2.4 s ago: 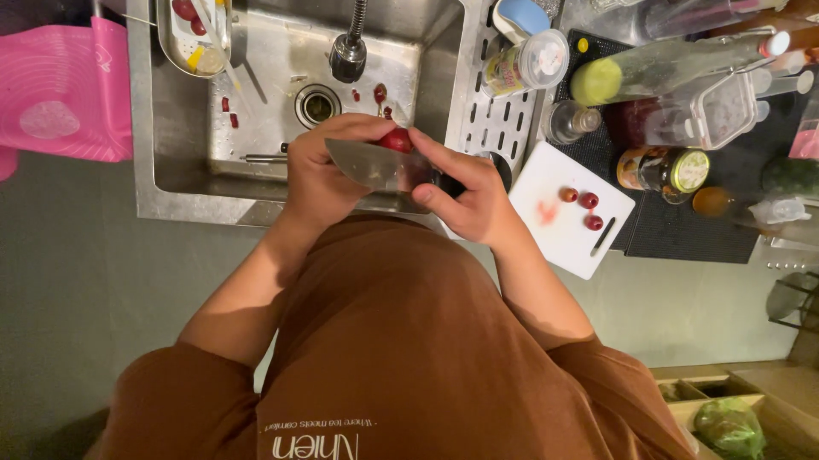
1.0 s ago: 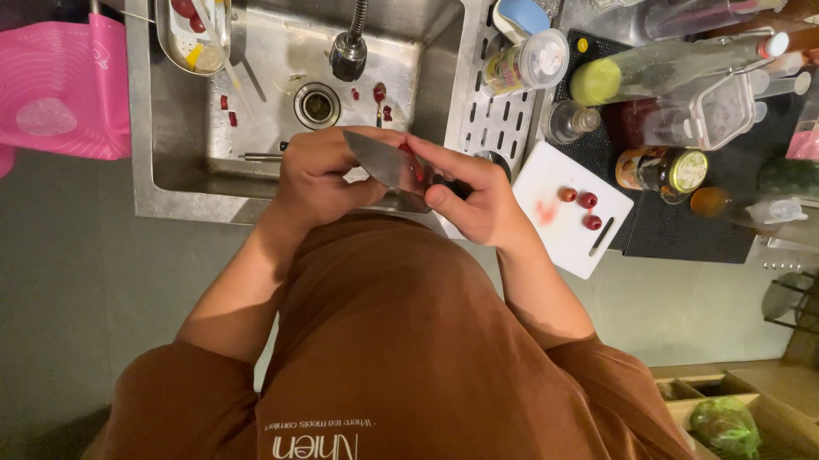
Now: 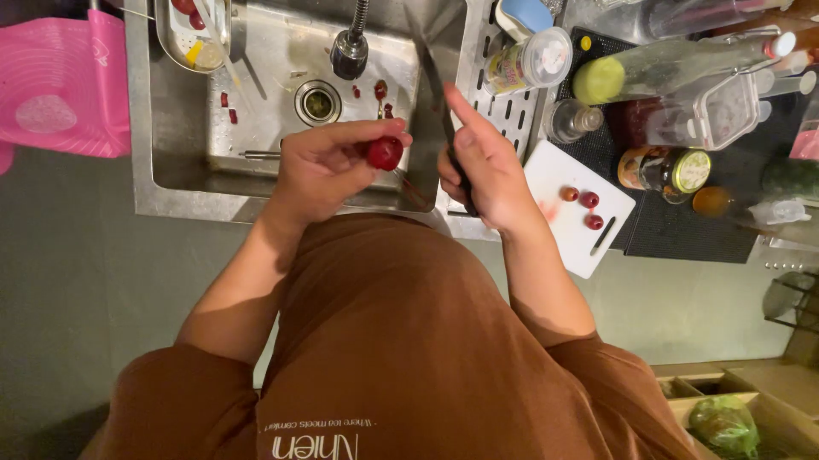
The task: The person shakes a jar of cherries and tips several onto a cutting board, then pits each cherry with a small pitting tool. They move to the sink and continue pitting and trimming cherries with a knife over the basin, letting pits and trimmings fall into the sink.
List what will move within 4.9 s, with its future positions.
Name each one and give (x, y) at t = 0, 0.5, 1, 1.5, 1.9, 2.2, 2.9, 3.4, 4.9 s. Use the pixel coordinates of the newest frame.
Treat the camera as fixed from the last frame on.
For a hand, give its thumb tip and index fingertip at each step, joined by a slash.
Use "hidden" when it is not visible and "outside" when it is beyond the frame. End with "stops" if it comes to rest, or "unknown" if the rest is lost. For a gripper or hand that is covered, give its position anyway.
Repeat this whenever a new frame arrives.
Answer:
black-handled kitchen knife: (439, 105) (423, 100) (413, 120) (392, 142) (388, 139) (387, 147) (385, 153) (389, 143) (458, 102)
dark red cherry: (384, 152) (374, 126) (396, 120) (403, 122) (402, 120) (398, 126) (400, 129) (404, 130) (382, 132)
left hand: (375, 167)/(386, 126) (376, 143)/(372, 107) (385, 133)/(387, 104) (396, 149)/(391, 117) (399, 155)/(394, 119) (389, 158)/(388, 121) (393, 159)/(389, 118) (396, 156)/(396, 122) (371, 143)/(380, 103)
right hand: (464, 132)/(450, 91) (448, 127)/(440, 81) (435, 156)/(423, 113) (417, 174)/(423, 116) (414, 174)/(419, 124) (418, 181)/(415, 128) (417, 184)/(416, 125) (417, 181)/(419, 131) (478, 132)/(435, 108)

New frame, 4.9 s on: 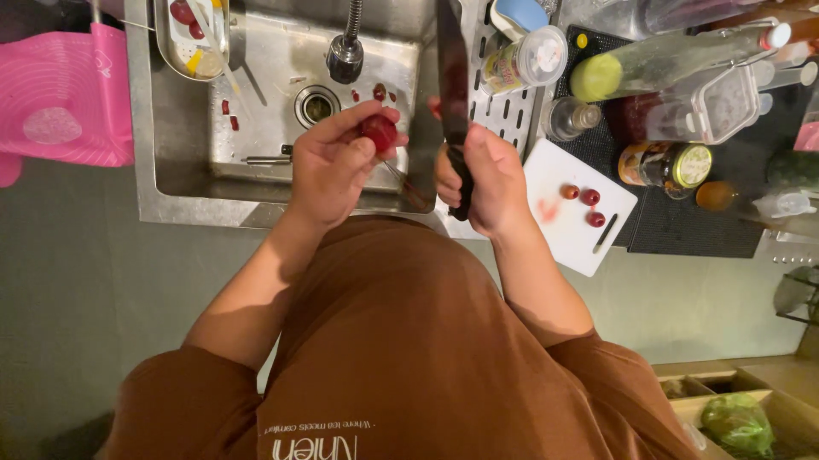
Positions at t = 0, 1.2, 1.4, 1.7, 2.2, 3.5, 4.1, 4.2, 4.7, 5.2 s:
black-handled kitchen knife: (453, 102) (382, 164) (380, 160) (382, 153) (389, 153) (439, 100) (492, 189) (528, 211) (624, 260) (625, 270)
dark red cherry: (377, 133) (397, 135) (397, 135) (399, 131) (407, 141) (375, 120) (420, 154) (464, 169) (622, 191) (612, 202)
left hand: (367, 145)/(375, 104) (391, 159)/(386, 116) (391, 163)/(388, 119) (393, 171)/(388, 126) (395, 172)/(395, 132) (363, 138)/(375, 105) (430, 170)/(429, 138) (469, 188)/(470, 158) (613, 198)/(630, 190) (609, 209)/(632, 193)
right hand: (473, 131)/(431, 108) (415, 190)/(417, 125) (415, 186)/(415, 128) (416, 180)/(414, 133) (423, 182)/(420, 136) (467, 120)/(448, 89) (489, 213)/(504, 207) (521, 231)/(535, 228) (604, 282)/(614, 284) (614, 279)/(626, 281)

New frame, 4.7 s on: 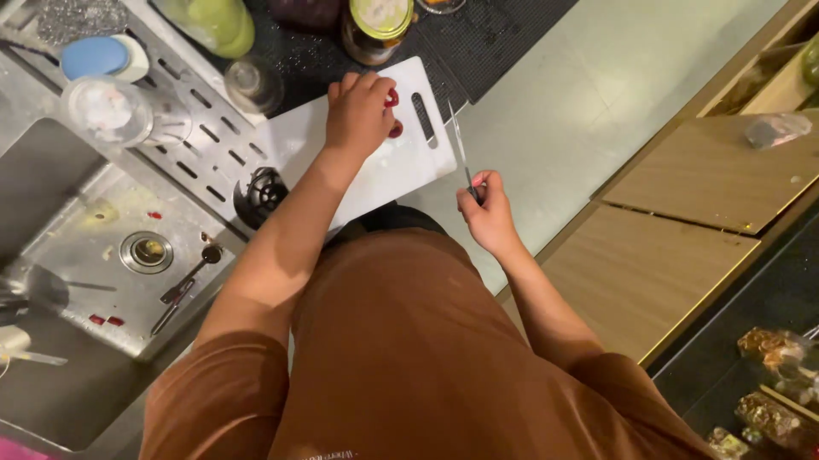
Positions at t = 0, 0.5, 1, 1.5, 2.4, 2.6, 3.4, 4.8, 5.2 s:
black-handled kitchen knife: (462, 153) (481, 156) (430, 143) (277, 177) (62, 298) (64, 307) (66, 318) (50, 248) (16, 258)
dark red cherry: (390, 97) (405, 106) stops
orange-red cherry: (331, 144) (339, 136) (347, 129) (278, 169) (63, 283) (56, 291) (12, 327) (23, 320) (23, 296)
left hand: (388, 113)/(392, 91) (398, 124)/(404, 87) (346, 141)/(341, 122) (296, 199)/(275, 166) (120, 300)/(82, 266) (120, 311)/(71, 270) (78, 341)/(25, 298) (59, 316)/(30, 277) (59, 290)/(38, 265)
right hand: (460, 191)/(473, 184) (477, 175)/(492, 165) (436, 166)/(444, 160) (314, 203)/(291, 158) (124, 306)/(76, 278) (124, 315)/(72, 287) (116, 336)/(79, 292) (74, 275)/(68, 263) (73, 285)/(45, 252)

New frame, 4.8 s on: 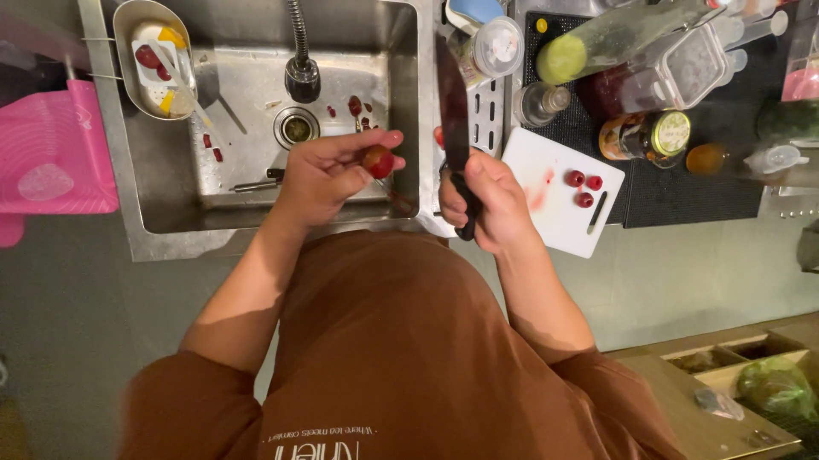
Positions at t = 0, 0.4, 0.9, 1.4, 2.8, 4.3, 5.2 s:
black-handled kitchen knife: (456, 128) (401, 114) (374, 157) (379, 164) (423, 154) (364, 159) (372, 149)
orange-red cherry: (377, 161) (355, 139) (386, 141) (396, 146) hidden (381, 139) (379, 164)
left hand: (369, 172)/(380, 131) (360, 151)/(353, 121) (384, 165)/(381, 128) (390, 175)/(389, 139) (411, 171)/(418, 145) (376, 168)/(368, 133) (375, 176)/(373, 148)
right hand: (473, 159)/(432, 143) (428, 161)/(413, 123) (402, 191)/(404, 131) (407, 196)/(412, 145) (447, 197)/(438, 141) (392, 192)/(393, 132) (408, 193)/(393, 144)

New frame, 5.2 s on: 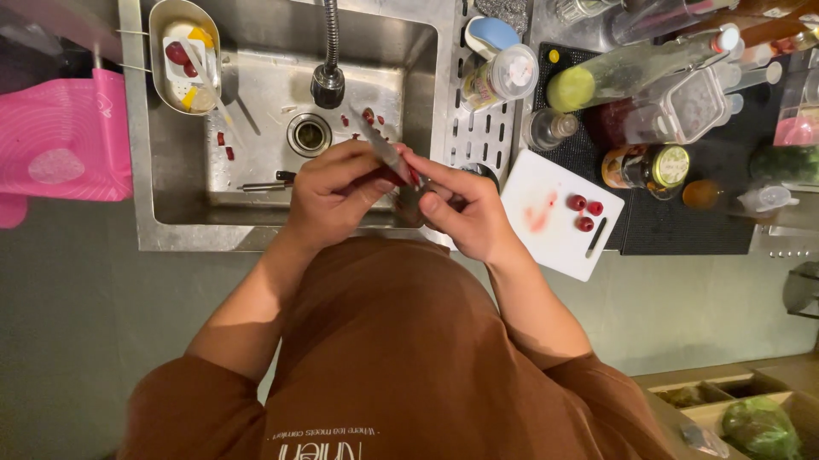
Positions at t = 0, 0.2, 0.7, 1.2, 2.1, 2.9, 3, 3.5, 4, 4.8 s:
black-handled kitchen knife: (390, 156) (421, 148) (399, 143) (386, 158) (384, 156) (392, 159) (396, 153) (393, 149) (452, 147) (385, 162)
orange-red cherry: (395, 171) (394, 165) (374, 148) (397, 144) hidden (403, 162) (401, 165) (396, 168) (380, 156) (400, 147)
left hand: (389, 182)/(391, 156) (383, 174)/(387, 143) (373, 157)/(365, 127) (389, 166)/(385, 135) (395, 179)/(391, 148) (389, 177)/(396, 145) (390, 179)/(399, 150) (382, 169)/(401, 145) (370, 160)/(384, 136) (393, 177)/(390, 142)
right hand: (421, 201)/(411, 154) (442, 180)/(418, 151) (428, 180)/(442, 117) (411, 193)/(413, 138) (413, 196)/(415, 153) (421, 195)/(413, 145) (424, 197)/(414, 146) (435, 190)/(415, 161) (445, 167)/(435, 133) (409, 200)/(417, 142)

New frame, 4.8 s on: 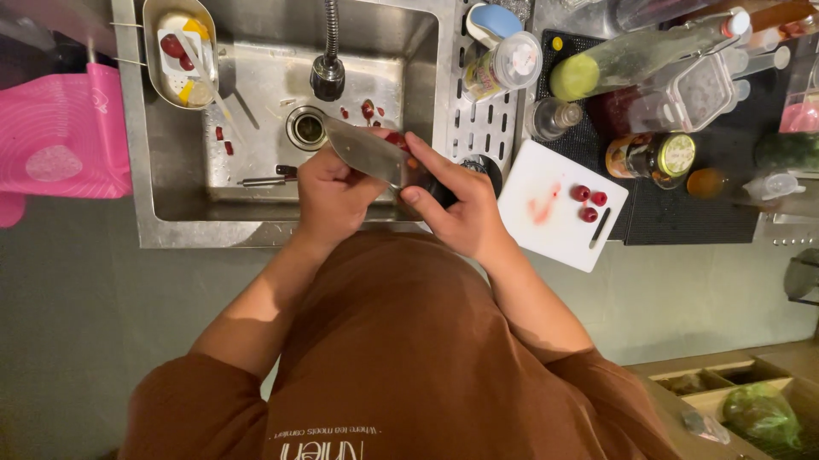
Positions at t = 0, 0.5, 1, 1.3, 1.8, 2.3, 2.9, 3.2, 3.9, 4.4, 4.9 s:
black-handled kitchen knife: (380, 157) (385, 172) (378, 161) (385, 176) (432, 132) (398, 125) (377, 151) (377, 149) (377, 146) (375, 158) (376, 152)
orange-red cherry: (395, 142) (399, 154) (399, 151) (399, 162) (369, 145) (370, 135) (391, 137) (395, 139) (398, 146) stops
left hand: (389, 172)/(385, 136) (385, 183)/(391, 145) (394, 184)/(388, 137) (384, 181)/(392, 156) (366, 161)/(362, 117) (362, 145)/(361, 119) (383, 161)/(377, 130) (391, 168)/(385, 138) (397, 175)/(387, 134) (392, 184)/(384, 142) (391, 170)/(385, 132)
right hand: (405, 195)/(412, 137) (415, 203)/(414, 144) (407, 198)/(413, 149) (415, 208)/(411, 156) (454, 148)/(418, 131) (424, 169)/(418, 129) (402, 187)/(407, 129) (402, 188)/(410, 132) (407, 186)/(416, 137) (408, 199)/(411, 146) (406, 194)/(412, 141)

